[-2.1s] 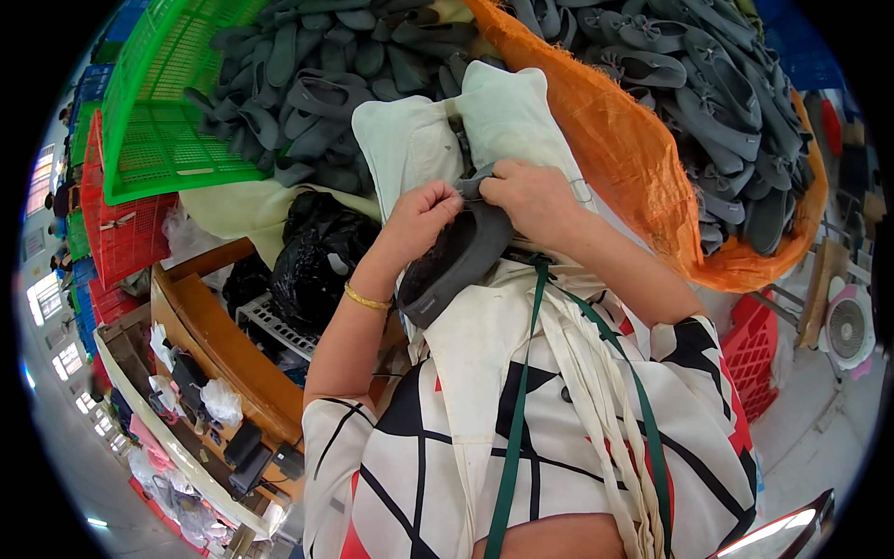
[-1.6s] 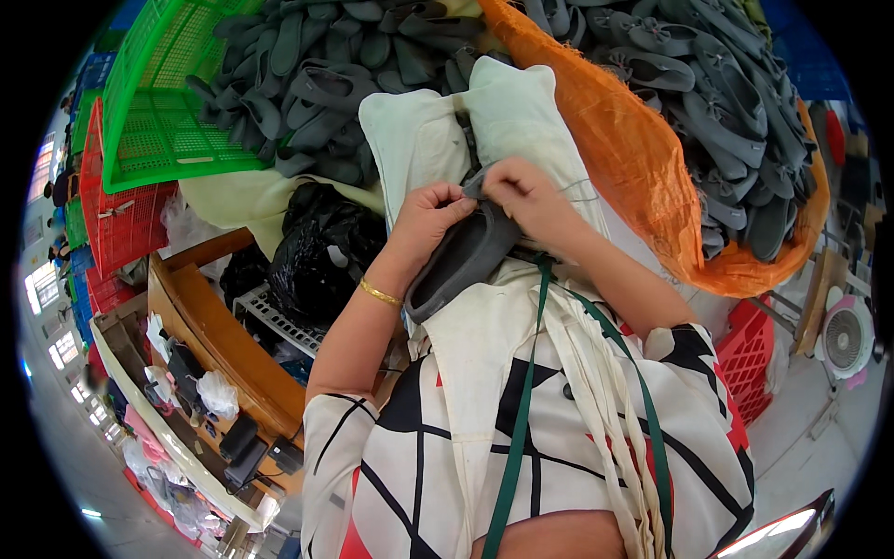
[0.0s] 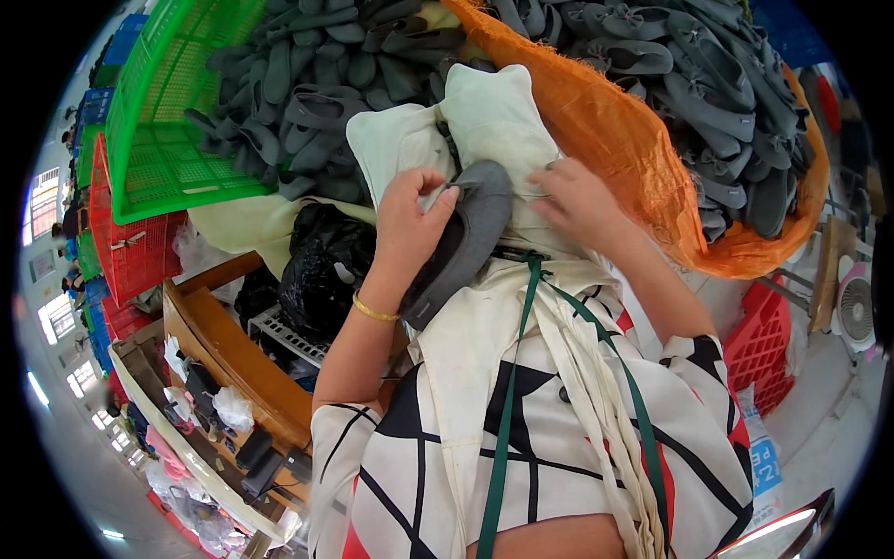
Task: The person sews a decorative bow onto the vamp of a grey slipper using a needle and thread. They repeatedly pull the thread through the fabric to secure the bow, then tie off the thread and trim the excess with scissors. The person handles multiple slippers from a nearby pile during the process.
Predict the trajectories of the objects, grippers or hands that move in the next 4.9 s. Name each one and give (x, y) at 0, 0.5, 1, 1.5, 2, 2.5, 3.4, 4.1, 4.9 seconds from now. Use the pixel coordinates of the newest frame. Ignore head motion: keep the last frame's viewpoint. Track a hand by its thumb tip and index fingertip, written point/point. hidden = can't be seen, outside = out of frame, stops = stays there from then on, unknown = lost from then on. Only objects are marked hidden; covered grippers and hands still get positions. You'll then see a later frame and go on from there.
sewing needle with thread: (711, 197) (492, 202) (459, 203) (560, 165) (739, 155) (833, 164) hidden hidden hidden
small dark thread scissors: (510, 253) (510, 253) (510, 253) (510, 253) (510, 253) (510, 253) (510, 253) (485, 185) (483, 186)
left hand: (453, 192)/(443, 186) (448, 205)/(453, 213) (446, 205)/(449, 210) (465, 219)/(463, 217) (463, 209)/(458, 206) (461, 193)/(453, 195) (450, 181)/(449, 185) (451, 184)/(452, 186) unknown
right hand: (539, 203)/(538, 185) (499, 213)/(497, 207) (490, 201)/(484, 198) (569, 144)/(570, 140) (761, 159)/(756, 159) (850, 170)/(847, 168) (510, 236)/(536, 219) (488, 206)/(491, 197) (476, 194)/(498, 183)

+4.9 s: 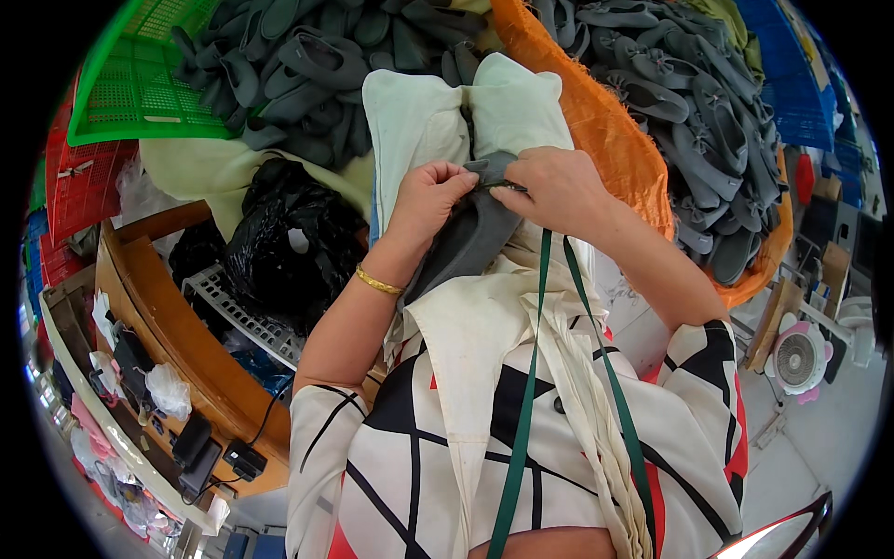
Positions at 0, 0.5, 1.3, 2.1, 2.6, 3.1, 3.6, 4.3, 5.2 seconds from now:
grey slipper with bow: (470, 232) (476, 231) (471, 197) (484, 207) (525, 116) hidden hidden hidden hidden
small dark thread scissors: (508, 184) (507, 265) (507, 265) (507, 265) (507, 265) hidden hidden hidden hidden
right hand: (503, 192)/(524, 186) (534, 219)/(543, 203) (546, 188)/(547, 204) (543, 198)/(547, 211) (568, 114)/(546, 116) (694, 67)/(678, 62) (335, 156)/(334, 157) unknown

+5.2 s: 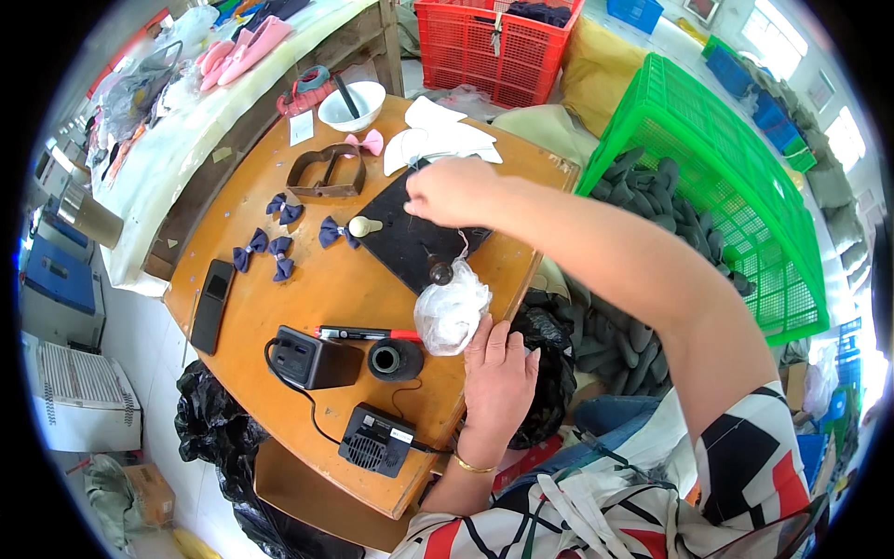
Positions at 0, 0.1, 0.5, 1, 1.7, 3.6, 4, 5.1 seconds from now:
grey fabric bow: hidden hidden hidden hidden hidden (633, 483) (649, 469) (651, 459)
left hand: (533, 355)/(520, 336) (534, 356)/(521, 336) (532, 354)/(519, 336) (527, 349)/(516, 334) (630, 384)/(630, 390) (637, 485)/(631, 476) (649, 474)/(641, 474) (655, 456)/(651, 458)
right hand: (428, 201)/(431, 199) (435, 171)/(442, 171) (469, 190)/(465, 191) (578, 212)/(579, 208) (713, 369)/(708, 372) (776, 526)/(782, 512) unknown

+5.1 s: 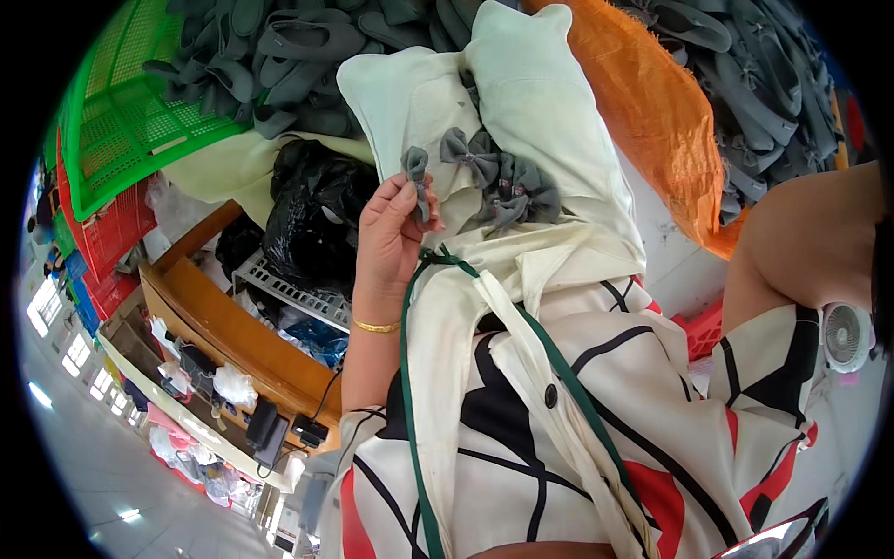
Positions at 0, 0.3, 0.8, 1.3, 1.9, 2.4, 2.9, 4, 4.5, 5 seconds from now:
grey fabric bow: (418, 182) (428, 178) (432, 180) (433, 180) (433, 180) (450, 193) (479, 218) (484, 234) (494, 250) (493, 241)
sewing needle with thread: hidden hidden hidden hidden hidden (461, 55) (477, 202) (484, 223) (491, 230) (487, 234)
left hand: (406, 183)/(423, 172) (421, 185)/(433, 173) (420, 185)/(439, 174) (421, 187)/(440, 177) (421, 186)/(439, 173) (449, 205)/(437, 186) (470, 223)/(462, 208) (480, 243)/(473, 221) (484, 251)/(480, 235) (491, 248)/(489, 227)
right hand: (663, 220)/(569, 95) (656, 241)/(570, 136) (575, 224)/(490, 147) (532, 218)/(448, 161) (475, 202)/(395, 165) (486, 67)/(471, 62) (508, 199)/(498, 197) (512, 218)/(496, 220) (506, 230)/(511, 237) (493, 230)/(480, 208)

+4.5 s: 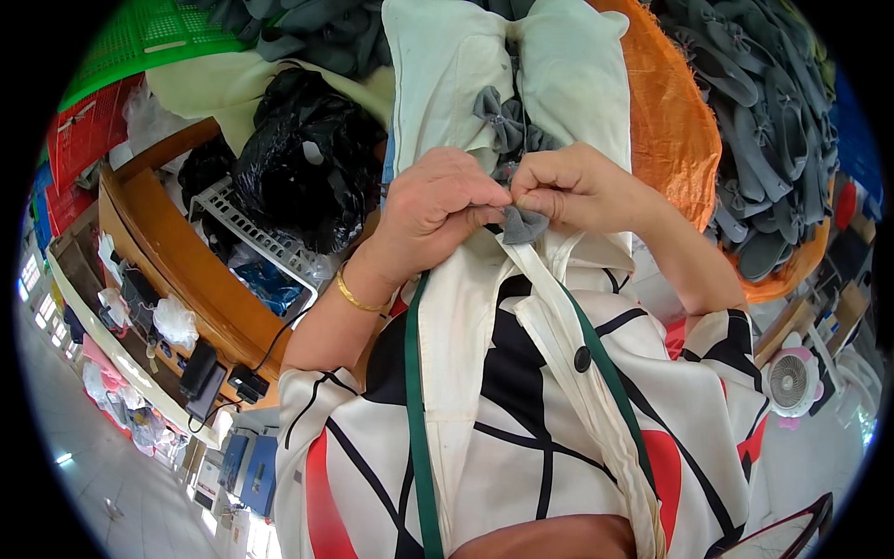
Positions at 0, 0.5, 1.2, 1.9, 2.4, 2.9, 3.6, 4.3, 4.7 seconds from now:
grey slipper: hidden hidden hidden outside outside outside (422, 91) (434, 92) (434, 93)
grey fabric bow: (511, 217) (509, 208) (481, 169) (521, 122) (547, 42) (551, 31) (450, 113) (461, 121) (461, 122)
sewing needle with thread: (508, 197) (504, 199) hidden hidden (587, 22) (586, 15) (530, 42) (463, 83) (465, 89)
left hand: (498, 216)/(503, 198) (504, 215)/(509, 193) (496, 169)/(494, 151) (526, 129)/(522, 123) outside outside (451, 120)/(443, 100) (436, 90)/(444, 93) (439, 91)/(444, 95)
right hand: (525, 200)/(528, 208) (516, 196)/(500, 172) (503, 204)/(503, 197) (640, 70)/(639, 59) (576, 43)/(577, 42) (573, 28)/(582, 31) (481, 122)/(478, 113) (487, 97)/(485, 92) (490, 97)/(482, 91)

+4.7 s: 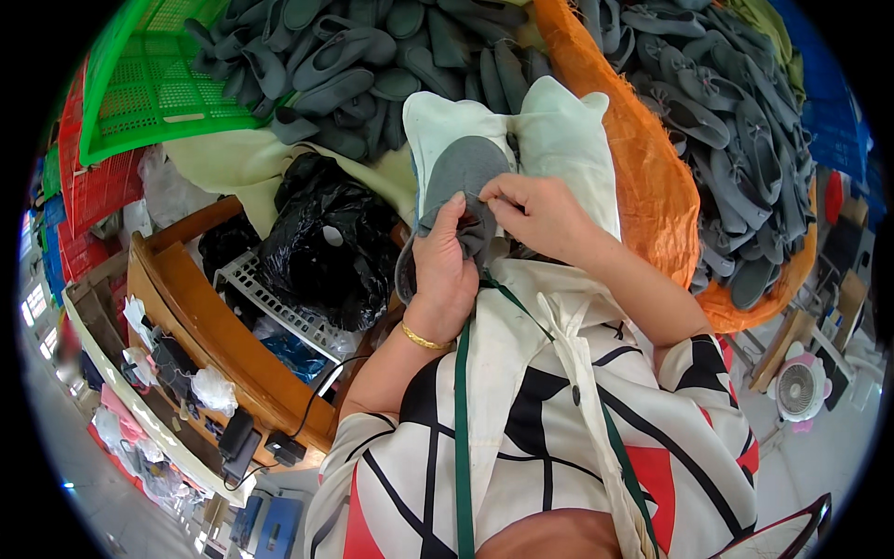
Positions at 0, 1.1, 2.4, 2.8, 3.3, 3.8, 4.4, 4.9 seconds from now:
grey slipper: (451, 203) (450, 213) (535, 219) (547, 224) (537, 220) stops
grey fabric bow: (474, 224) (472, 235) (528, 241) stops
sewing needle with thread: (476, 197) (481, 186) (554, 193) (619, 182) (582, 213) (538, 249) stops
left hand: (454, 197)/(458, 200) (479, 208)/(479, 200) (525, 259)/(526, 235) (526, 256)/(522, 239) (518, 240)/(521, 243) stops
right hand: (497, 204)/(490, 197) (489, 192)/(492, 183) (563, 198)/(562, 190) (632, 186)/(623, 182) (602, 237)/(593, 230) (556, 265)/(547, 254) stops

